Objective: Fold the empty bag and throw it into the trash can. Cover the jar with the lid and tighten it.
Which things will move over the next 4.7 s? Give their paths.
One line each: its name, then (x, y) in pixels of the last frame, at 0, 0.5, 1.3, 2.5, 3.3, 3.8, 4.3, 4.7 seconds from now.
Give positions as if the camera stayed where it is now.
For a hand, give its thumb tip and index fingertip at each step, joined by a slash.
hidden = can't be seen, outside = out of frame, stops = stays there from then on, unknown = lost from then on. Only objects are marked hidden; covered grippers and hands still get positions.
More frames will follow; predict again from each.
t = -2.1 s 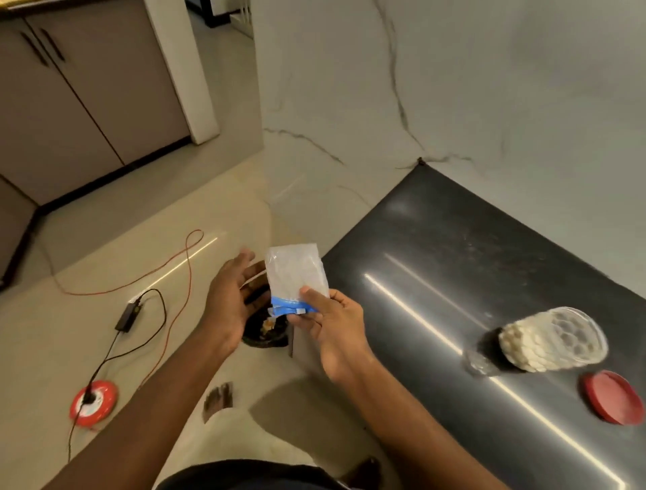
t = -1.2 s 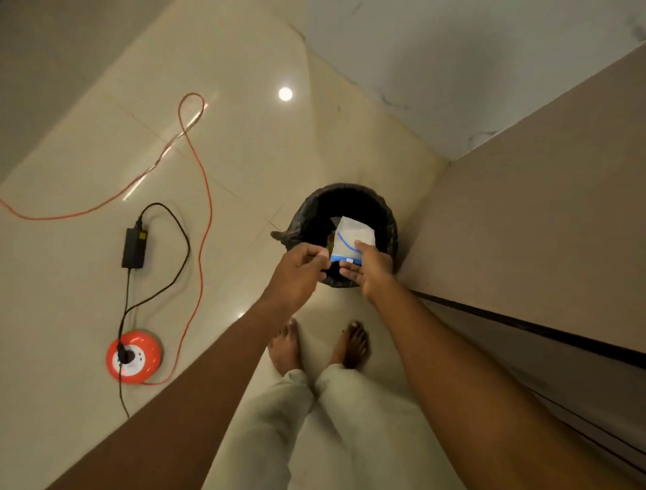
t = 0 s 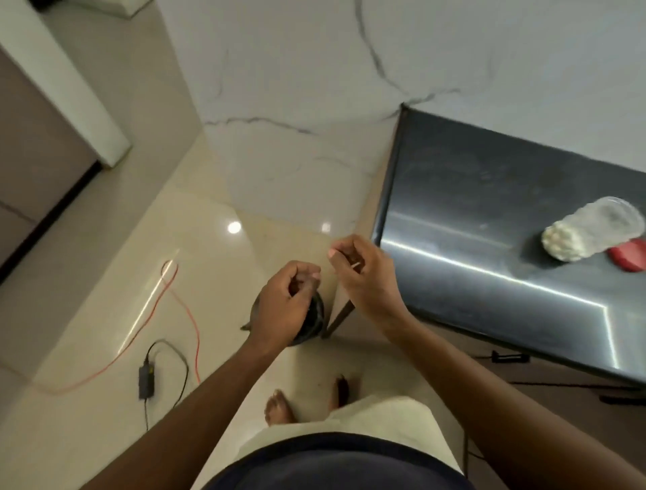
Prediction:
red round jar lid: (629, 255) (629, 255) outside (618, 216) (607, 217) (620, 211) (613, 217) (618, 217)
left hand: (314, 274)/(319, 273) (514, 256)/(514, 243) (628, 255)/(602, 207) (634, 254)/(598, 199) (626, 255)/(584, 201) (631, 253)/(597, 204) (631, 254)/(599, 203) (628, 258)/(608, 204)
right hand: (332, 251)/(332, 256) (582, 246)/(576, 251) (636, 238)/outside (631, 238)/(592, 201) (619, 237)/(586, 194) (622, 234)/(604, 188) (592, 214)/(614, 203) (624, 239)/(597, 193)

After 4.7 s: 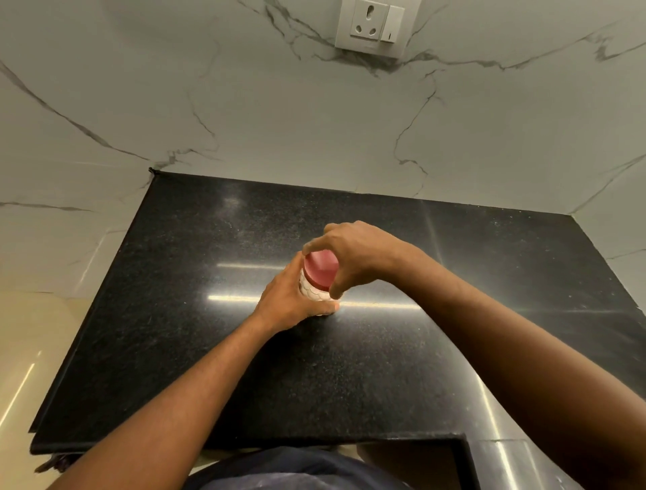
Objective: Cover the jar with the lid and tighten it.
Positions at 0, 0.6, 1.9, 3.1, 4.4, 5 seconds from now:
left hand: (343, 308)/(323, 251) (333, 312)/(322, 256) (347, 316)/(318, 262) (339, 317)/(323, 274) (345, 310)/(330, 273) (338, 313)/(322, 281)
right hand: (328, 292)/(301, 245) (315, 292)/(304, 241) (301, 295)/(320, 249) (322, 296)/(298, 253) (302, 273)/(325, 261) (300, 282)/(314, 259)

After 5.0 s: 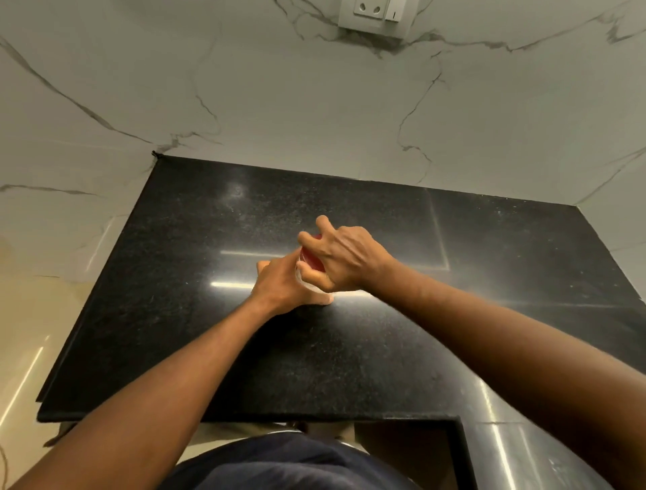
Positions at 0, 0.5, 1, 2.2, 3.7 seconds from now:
clear textured plastic jar: (309, 282) (310, 290) hidden (307, 288) (323, 217)
red round jar lid: (315, 257) (316, 263) (306, 257) (316, 264) (327, 191)
left hand: (336, 296)/(321, 265) (321, 313)/(325, 264) (334, 297)/(319, 276) (328, 310)/(321, 268) (324, 233)/(314, 193)
right hand: (299, 264)/(313, 242) (303, 284)/(293, 251) (295, 253)/(318, 251) (303, 285)/(292, 254) (321, 226)/(343, 199)

